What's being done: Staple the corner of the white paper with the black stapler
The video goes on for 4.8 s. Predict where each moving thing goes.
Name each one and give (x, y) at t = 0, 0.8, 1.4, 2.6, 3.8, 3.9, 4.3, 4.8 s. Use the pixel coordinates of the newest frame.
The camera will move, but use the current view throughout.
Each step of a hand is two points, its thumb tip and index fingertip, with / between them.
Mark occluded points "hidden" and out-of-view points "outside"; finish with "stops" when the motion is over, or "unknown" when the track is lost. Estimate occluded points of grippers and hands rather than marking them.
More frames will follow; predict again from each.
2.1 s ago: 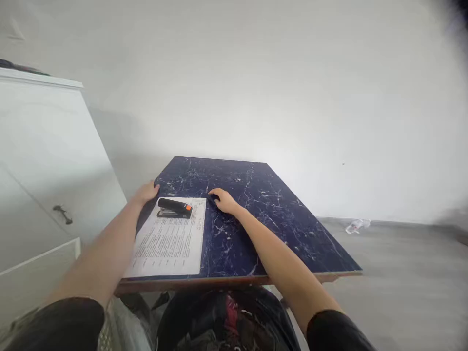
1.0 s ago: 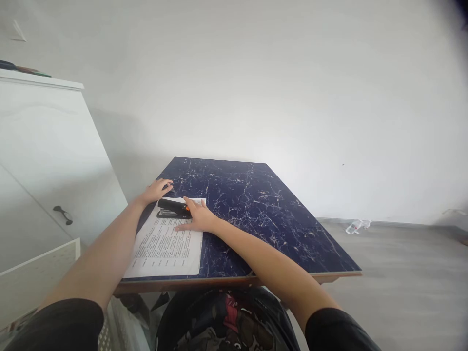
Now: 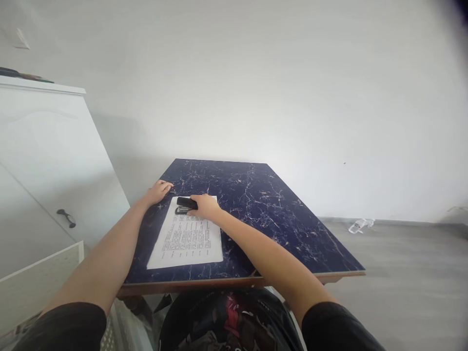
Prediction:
black stapler: (190, 205) (250, 184) (258, 196) (254, 195) (250, 195) (249, 195) (246, 195) (244, 195)
white printed paper: (189, 230) (224, 226) (222, 224) (224, 224) (226, 227) stops
left hand: (170, 186)/(174, 187) (212, 201)/(212, 197) (214, 202)/(219, 194) (215, 196)/(217, 193) (217, 200)/(219, 197) stops
right hand: (187, 215)/(190, 205) (247, 190)/(249, 186) (257, 200)/(257, 197) (252, 198)/(250, 193) (246, 199)/(242, 192) (245, 198)/(241, 191) (243, 198)/(238, 190) (242, 188)/(236, 189)

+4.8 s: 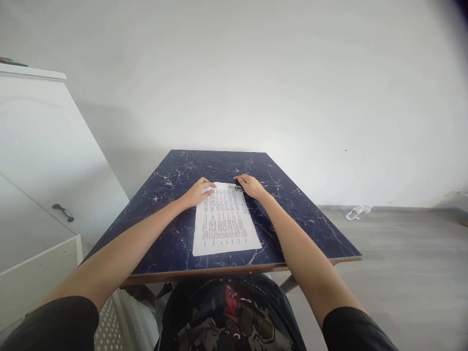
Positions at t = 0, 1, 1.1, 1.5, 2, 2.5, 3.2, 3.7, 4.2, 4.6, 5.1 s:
black stapler: (242, 185) (239, 186) (239, 186) (239, 186) (235, 188) (242, 184) (256, 184) (253, 175) (225, 190) stops
left hand: (214, 190)/(217, 188) (213, 192)/(216, 189) (213, 192)/(216, 188) (213, 192)/(216, 188) (213, 193)/(216, 189) (213, 193)/(216, 189) (212, 193)/(215, 190) (214, 201)/(218, 196) (203, 191)/(210, 188) (207, 195)/(211, 192) (210, 199)/(212, 189)
right hand: (240, 178)/(233, 179) (237, 181)/(232, 182) (237, 181)/(232, 182) (237, 181)/(232, 182) (237, 187)/(232, 188) (241, 180)/(236, 176) (256, 187)/(254, 181) (253, 175)/(255, 173) (224, 192)/(222, 184) (239, 174)/(236, 179) (232, 184)/(230, 184)

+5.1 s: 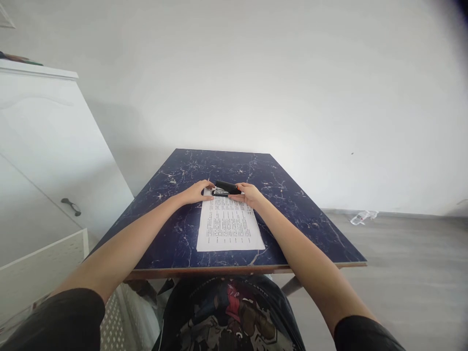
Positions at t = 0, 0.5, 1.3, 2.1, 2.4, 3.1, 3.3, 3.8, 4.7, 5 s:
black stapler: (227, 189) (227, 189) (228, 189) (222, 187) (222, 187) (225, 179) (231, 178) (223, 192) stops
left hand: (214, 198)/(215, 188) (213, 196)/(215, 189) (206, 177)/(207, 174) (205, 178)/(208, 178) (209, 179)/(207, 180) (207, 175)/(207, 177) (200, 170)/(202, 172) (210, 172)/(210, 173) (222, 188)/(222, 195) (173, 171)/(177, 172)
right hand: (236, 184)/(234, 184) (231, 186)/(232, 185) (233, 191)/(234, 186) (231, 191)/(220, 189) (228, 194)/(218, 193) (238, 183)/(230, 177) (237, 182)/(237, 177) (229, 194)/(229, 191) (229, 191)/(228, 190) (262, 179)/(262, 180)

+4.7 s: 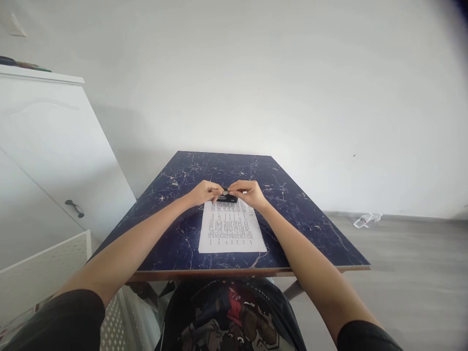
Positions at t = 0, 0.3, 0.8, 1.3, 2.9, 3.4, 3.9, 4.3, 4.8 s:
small strip of staples: hidden hidden (179, 182) (179, 169) (205, 179) (207, 190) hidden hidden hidden
left hand: (223, 190)/(224, 197) (175, 173)/(179, 174) (177, 184)/(179, 183) (180, 169)/(180, 173) (207, 181)/(203, 178) (204, 193)/(207, 187) (203, 196)/(208, 191) (202, 197)/(207, 194) (199, 196)/(203, 191)
right hand: (231, 192)/(229, 192) (263, 181)/(263, 182) (271, 187)/(271, 182) (272, 188)/(271, 182) unknown

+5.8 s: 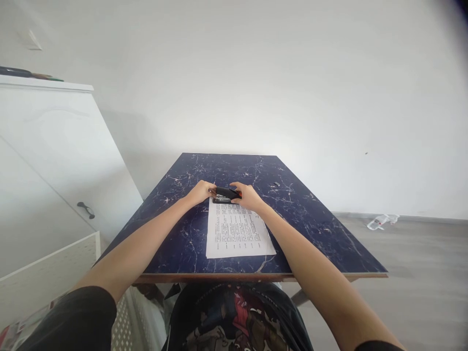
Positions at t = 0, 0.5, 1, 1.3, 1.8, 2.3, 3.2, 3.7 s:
black stapler: (227, 196) (228, 196) (240, 196) (264, 196) (287, 197) stops
white printed paper: (237, 223) (237, 223) (249, 222) (280, 221) (303, 223) stops
left hand: (214, 196)/(219, 195) (208, 189)/(211, 188) (205, 189)/(208, 187) stops
right hand: (233, 201)/(230, 185) (230, 202)/(227, 190) (243, 203)/(242, 194) (270, 203)/(267, 196) (290, 204)/(287, 192) (229, 193)/(230, 198) (227, 200)/(230, 205) (245, 203)/(243, 200)

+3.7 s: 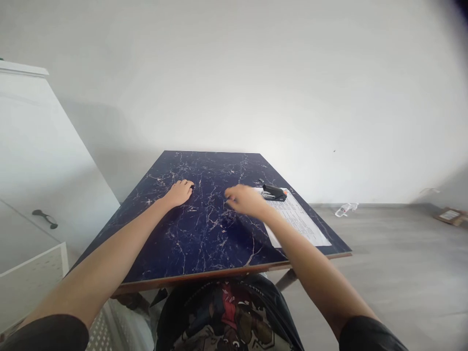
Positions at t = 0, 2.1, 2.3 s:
left hand: (191, 188)/(193, 185) (268, 294)/(265, 291) (268, 295)/(266, 292)
right hand: (231, 200)/(230, 198) (262, 181)/(262, 178) (254, 183)/(252, 181)

